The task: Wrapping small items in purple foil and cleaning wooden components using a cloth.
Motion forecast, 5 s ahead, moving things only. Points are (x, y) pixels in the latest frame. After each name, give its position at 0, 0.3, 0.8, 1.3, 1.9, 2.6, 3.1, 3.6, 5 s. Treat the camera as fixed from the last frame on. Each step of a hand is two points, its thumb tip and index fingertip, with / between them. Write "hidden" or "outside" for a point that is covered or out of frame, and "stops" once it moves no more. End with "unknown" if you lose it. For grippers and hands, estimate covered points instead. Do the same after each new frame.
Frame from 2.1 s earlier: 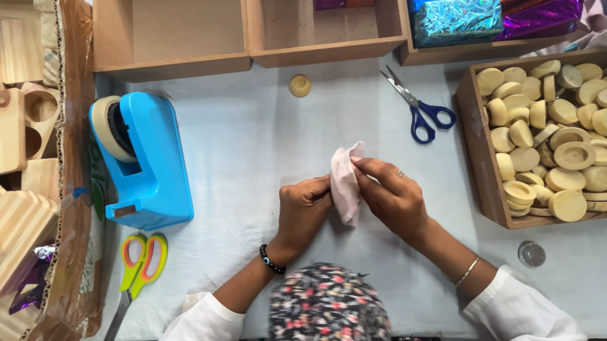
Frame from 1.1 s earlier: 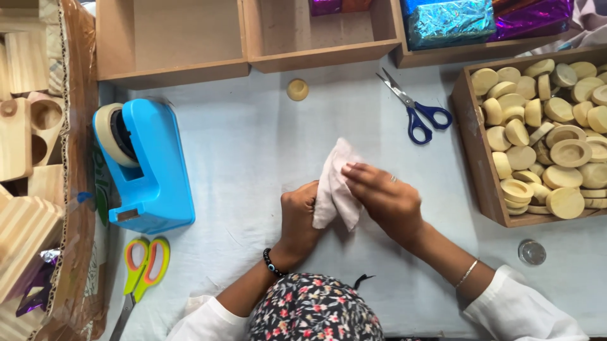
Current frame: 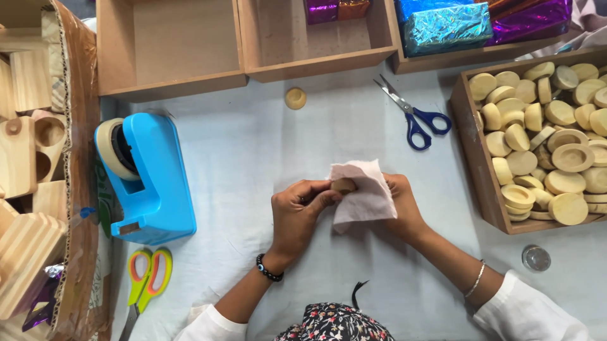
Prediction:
pale pink cloth: (365, 194) (364, 178) (359, 179) (376, 175) (347, 169) (335, 171) (341, 165) (346, 170) (346, 171)
small round wooden disc: (343, 186) (291, 156) (249, 134) stops
small round wooden disc: (295, 98) (295, 98) (299, 106) (318, 179) (340, 191) (346, 186) (343, 195) stops
left hand: (335, 194)/(334, 185) (284, 163)/(274, 144) (309, 123)/(294, 94) (324, 187)/(316, 171) (339, 200)/(338, 187) (348, 202)/(341, 184) (346, 205)/(344, 187) (348, 206)/(346, 190) (348, 207)/(347, 192)
right hand: (355, 201)/(350, 190) (361, 188)/(354, 184) (359, 190)/(353, 189) (373, 179)/(371, 174) (351, 196)/(344, 175) (356, 190)/(352, 170) (356, 196)/(352, 175) (359, 196)/(354, 179) (358, 196)/(353, 184)

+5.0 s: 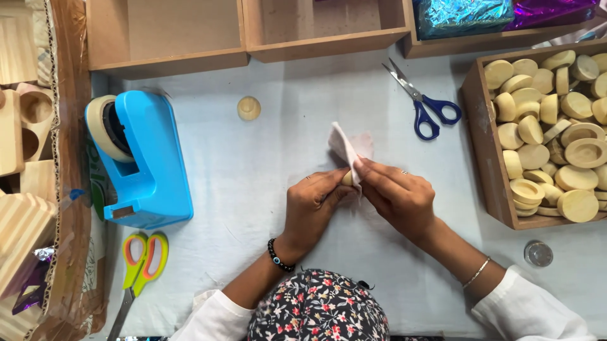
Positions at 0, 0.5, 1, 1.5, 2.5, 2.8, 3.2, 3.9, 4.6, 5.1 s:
pale pink cloth: (350, 152) (352, 152) (347, 148) (348, 172) (346, 192) (348, 191) (347, 191) (345, 188) (409, 143) (345, 158)
small round wooden disc: (348, 178) (347, 180) (345, 172) (246, 107) (358, 80) stops
wooden two-hole box with swivel lid: hidden hidden hidden hidden outside outside outside (217, 117) (321, 177) (319, 187)
left hand: (350, 190)/(350, 174) (351, 190)/(347, 169) (347, 184)/(342, 162) (264, 121)/(237, 96) (111, 92)/(86, 68) outside outside (253, 129)/(226, 86) (321, 196)/(309, 151) (328, 205)/(316, 156)
right hand: (361, 178)/(358, 165) (360, 181)/(355, 167) (365, 175)/(358, 161) (355, 192)/(350, 180) (360, 201)/(354, 187) (360, 201)/(353, 187) (359, 201)/(351, 188) (356, 198)/(345, 188) (413, 163)/(416, 144) (354, 204)/(345, 191)

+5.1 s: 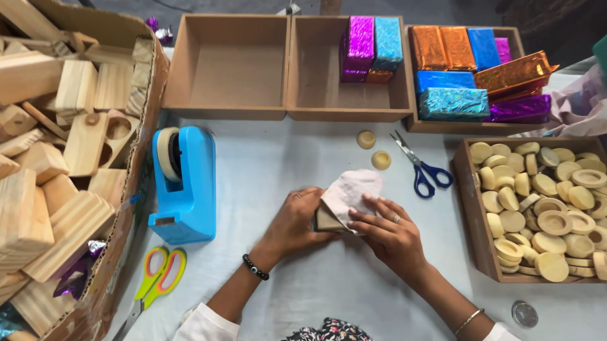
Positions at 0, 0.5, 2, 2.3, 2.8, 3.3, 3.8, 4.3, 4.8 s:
pale pink cloth: (353, 194) (344, 228) (370, 253) (365, 248) (358, 241) (386, 229) (374, 227) (389, 218) (392, 212)
wooden two-hole box with swivel lid: (330, 216) (332, 226) (334, 216) (328, 207) (317, 203) (325, 212) (330, 215) (334, 218) (296, 197)
left hand: (336, 233)/(330, 191) (341, 239)/(329, 179) (334, 225)/(330, 196) (337, 230)/(334, 199) (311, 211)/(327, 203) (322, 219)/(333, 209) (328, 225)/(340, 213) (328, 221)/(343, 216) (276, 191)/(308, 187)
right hand: (357, 233)/(351, 220) (338, 240)/(329, 209) (357, 231)/(356, 223) (341, 252)/(355, 197) (361, 226)/(361, 214) (401, 207)/(401, 205) (385, 202)/(394, 181) (355, 252)/(344, 211) (380, 215)/(373, 202)

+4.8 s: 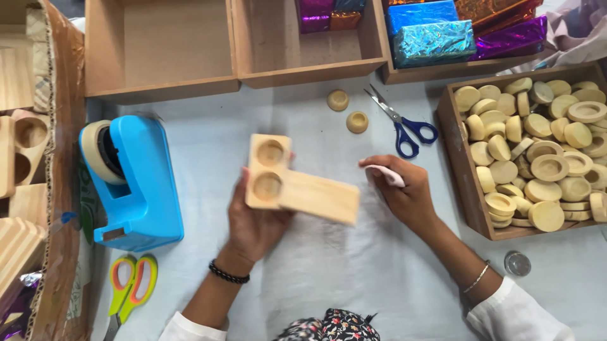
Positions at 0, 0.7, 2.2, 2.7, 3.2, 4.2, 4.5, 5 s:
pale pink cloth: (384, 176) (372, 211) (336, 206) (334, 199) (347, 182) (347, 191) stops
wooden two-hole box with swivel lid: (270, 174) (322, 224) (317, 245) (317, 245) (317, 245) (332, 180) (329, 183) (338, 184)
left hand: (246, 170)/(284, 159) (294, 194)/(342, 192) outside unknown
right hand: (371, 180)/(362, 167) (399, 207)/(407, 196) (346, 221)/(332, 204) (345, 202)/(332, 195) (364, 180)/(354, 179) (356, 196)/(350, 183) (359, 204)/(348, 187) (349, 199)/(342, 192)

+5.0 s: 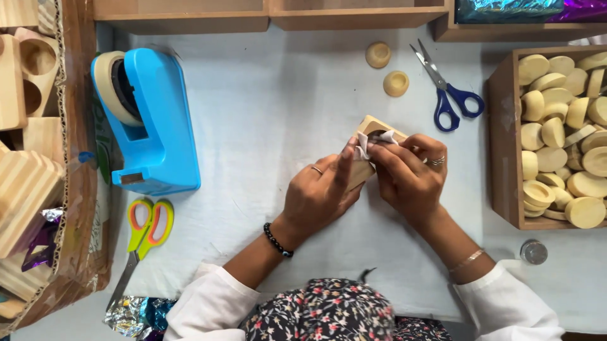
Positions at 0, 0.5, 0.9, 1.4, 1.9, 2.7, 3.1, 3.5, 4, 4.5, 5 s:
pale pink cloth: (374, 143) (387, 140) (383, 141) (385, 135) (384, 138) (398, 132) (400, 135) (398, 133) (415, 136) (399, 132) (397, 132)
wooden two-hole box with swivel lid: (373, 140) (369, 145) (368, 143) (357, 140) (368, 136) (370, 136) (372, 137) (376, 134) (389, 137) (379, 130) (393, 141)
left hand: (361, 181)/(352, 139) (364, 181)/(336, 122) (355, 172)/(332, 114) (354, 175)/(339, 120) (349, 175)/(339, 130) (352, 180)/(340, 133) (352, 181)/(340, 134) (353, 180)/(342, 134) (360, 180)/(361, 148) (352, 176)/(345, 135) (361, 190)/(374, 174)
right hand: (373, 157)/(368, 149) (401, 152)/(418, 146) (395, 154)/(393, 148) (412, 149)/(410, 142) (383, 152)/(393, 138) (402, 163)/(397, 148) (389, 147)/(399, 146) (389, 143)/(418, 118) (405, 141)/(412, 142) (402, 147)/(403, 138) (399, 151)/(399, 146)

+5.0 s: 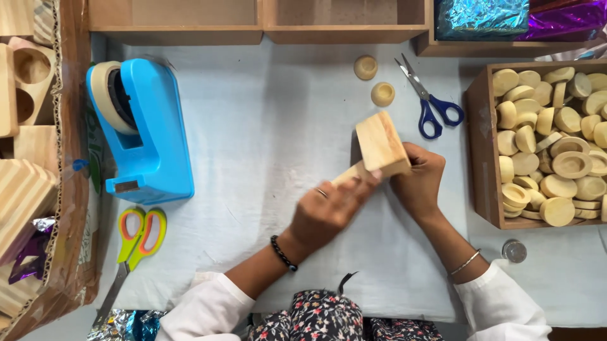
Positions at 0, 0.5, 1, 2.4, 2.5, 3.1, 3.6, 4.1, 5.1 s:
pale pink cloth: (384, 137) (383, 136) (384, 134) (381, 122) (382, 122) (383, 125) (386, 122) (389, 127) (390, 137)
wooden two-hole box with swivel lid: (381, 145) (361, 138) (365, 135) (361, 134) (362, 133) (363, 134) (366, 134) (369, 136) (372, 139)
left hand: (351, 193)/(364, 177) (337, 183)/(323, 142) (339, 186)/(330, 145) (344, 191)/(338, 160) (344, 190)/(337, 160) (344, 189)/(340, 160) (346, 192)/(342, 160) stops
right hand: (386, 156)/(386, 151) (383, 148)/(378, 139) (383, 141)/(391, 136) (380, 128)/(386, 128) (381, 131)/(385, 124) (388, 131)/(394, 124) (384, 133)/(390, 128) (392, 144)/(381, 134) (396, 126)/(399, 125)

